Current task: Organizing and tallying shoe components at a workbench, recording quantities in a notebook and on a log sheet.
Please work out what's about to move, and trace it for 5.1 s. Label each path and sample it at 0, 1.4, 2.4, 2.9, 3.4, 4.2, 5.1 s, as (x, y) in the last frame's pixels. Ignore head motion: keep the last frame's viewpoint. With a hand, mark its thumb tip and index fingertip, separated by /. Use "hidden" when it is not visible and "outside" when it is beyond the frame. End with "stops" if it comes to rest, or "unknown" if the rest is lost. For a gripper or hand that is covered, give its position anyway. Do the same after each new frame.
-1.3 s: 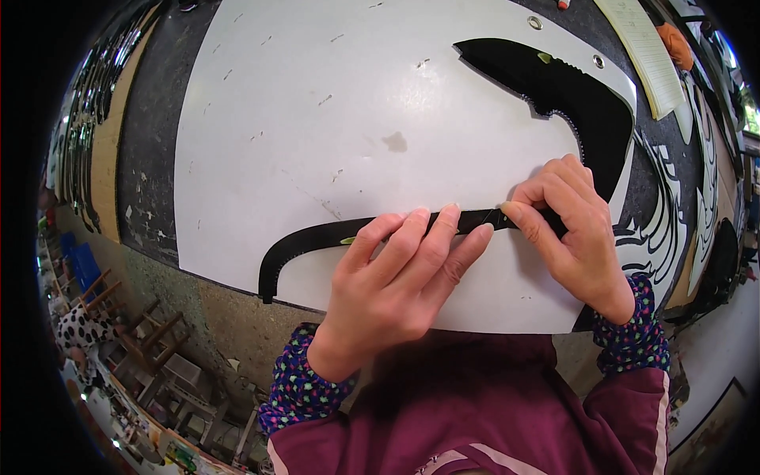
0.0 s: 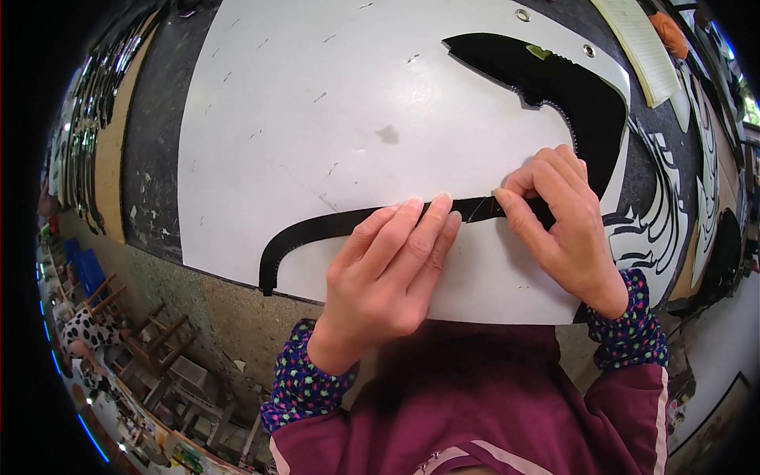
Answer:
glossy black shoe upper with strap: (593, 107) (593, 107) (586, 107) (584, 107) (583, 107) (573, 112) (576, 111)
left hand: (431, 240)/(443, 217) (436, 243)/(464, 216) (421, 239)/(452, 208) (423, 242)/(450, 210) (422, 244)/(449, 213) (421, 249)/(445, 216) (424, 241)/(452, 213)
right hand: (509, 198)/(518, 198) (512, 197)/(520, 196) (510, 221)/(510, 209) (512, 224)/(508, 214) (502, 223)/(509, 207) (511, 250)/(501, 239) (508, 218)/(513, 212)

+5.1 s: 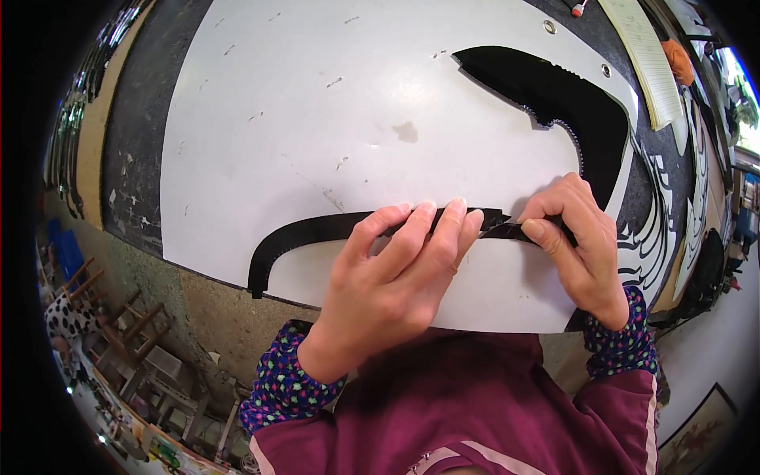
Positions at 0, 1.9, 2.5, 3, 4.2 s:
left hand: (434, 245)/(467, 217) (437, 238)/(470, 208) (444, 237)/(485, 208) (452, 243)/(481, 206) (380, 232)/(392, 193)
right hand: (525, 226)/(531, 220) (527, 203)/(535, 196) (525, 200)/(533, 193) (526, 209)/(533, 205) (522, 114)/(510, 52)

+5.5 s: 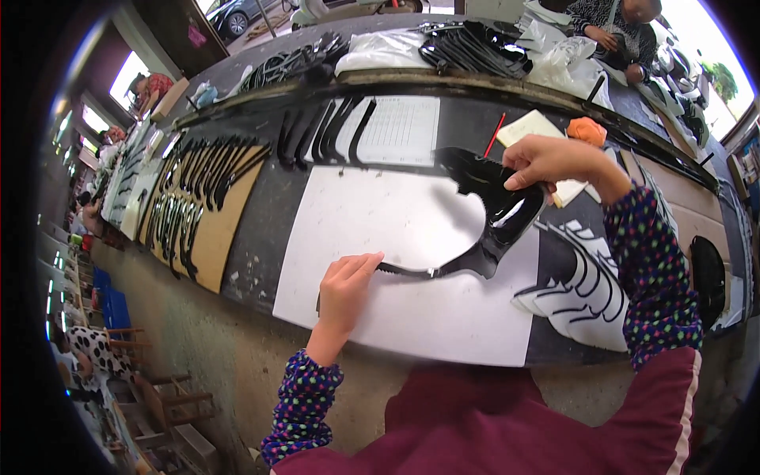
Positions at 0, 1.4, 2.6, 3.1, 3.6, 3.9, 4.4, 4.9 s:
glossy black shoe upper with strap: (508, 204) (530, 222) (505, 240) stops
left hand: (371, 269)/(383, 251) (419, 272)/(430, 258) (432, 299)/(437, 310) (427, 297)/(429, 309) (424, 293)/(424, 308) (425, 292)/(427, 307) (428, 291)/(434, 297) (432, 294)/(440, 296)
right hand: (514, 189)/(519, 183) (509, 214)/(519, 192) (447, 301)/(449, 287) (439, 298)/(440, 295) (444, 289)/(438, 288) (438, 298)/(436, 291) (450, 297)/(443, 275) (450, 308)/(445, 291)

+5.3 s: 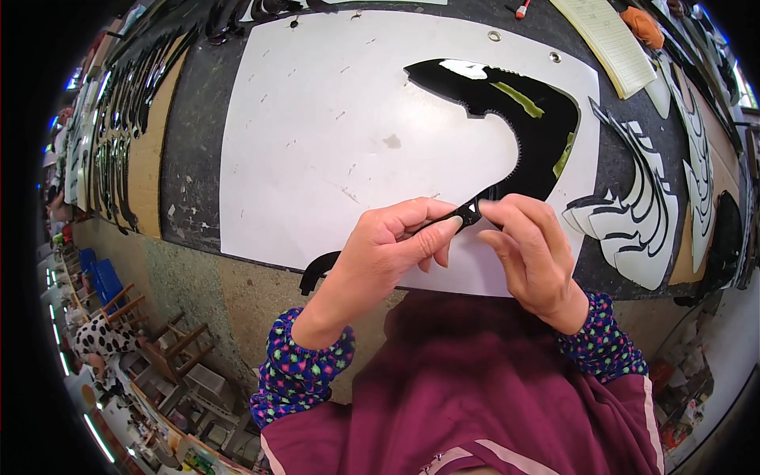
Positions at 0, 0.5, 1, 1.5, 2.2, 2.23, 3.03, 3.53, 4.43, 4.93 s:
left hand: (452, 225)/(464, 223) (447, 227)/(460, 224) (442, 232)/(449, 235) (437, 230)/(445, 231) (439, 236)/(444, 226) (440, 237)/(444, 227) (438, 240)/(443, 227) (406, 225)/(383, 212) (336, 248)/(355, 225) (341, 236)/(350, 216)
right hand: (485, 231)/(490, 207) (481, 242)/(480, 224) (466, 221)/(459, 249) (466, 234)/(462, 242) (459, 233)/(455, 238) (459, 232)/(455, 239) (459, 241)/(471, 243) (482, 278)/(491, 274) (464, 189)/(427, 167) (399, 150)/(365, 126)

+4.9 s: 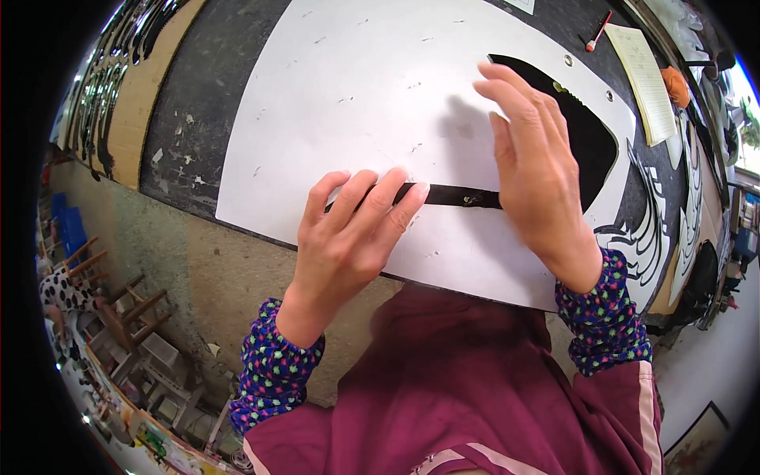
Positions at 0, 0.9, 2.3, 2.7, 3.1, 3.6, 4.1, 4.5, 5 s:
red pencil with eraser: (600, 30) (600, 30) (600, 30) (600, 30) (600, 30) (600, 30) (600, 30) (600, 30) outside
left hand: (391, 209)/(412, 186) (433, 211)/(454, 185) (408, 213)/(432, 184) (369, 232)/(396, 213) (354, 239)/(375, 217) (355, 266)/(371, 246) (453, 276)/(541, 237) (628, 22)/(642, 23) (690, 75)/(698, 77)
right hand: (505, 123)/(489, 83) (480, 235)/(485, 185) (449, 231)/(473, 186) (512, 150)/(504, 97) (391, 148)/(395, 86) (620, 139)/(633, 121) unknown

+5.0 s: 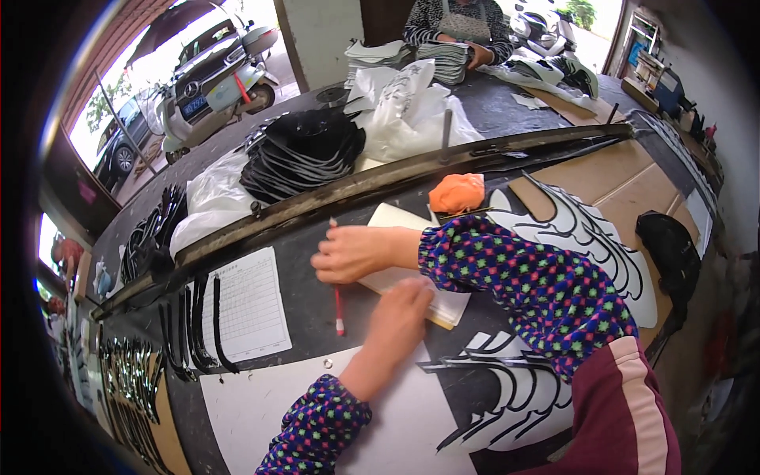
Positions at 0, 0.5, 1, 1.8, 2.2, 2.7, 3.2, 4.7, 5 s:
red pencil with eraser: (337, 285) (523, 246) (565, 275) (425, 465) (414, 469) outside outside (417, 473) outside
yellowish gridded notebook: (410, 232) (428, 260) (422, 271) outside outside outside (324, 474) (323, 474) hidden
left hand: (418, 306)/(427, 291) (391, 223)/(369, 220) (379, 224)/(355, 215) (316, 440)/(306, 428) (320, 461)/(321, 443) (320, 469)/(326, 447) stops
right hand: (333, 268)/(334, 261) (502, 219)/(498, 211) (572, 269)/(540, 259) outside (325, 474)/outside outside outside (331, 468)/outside (324, 470)/outside

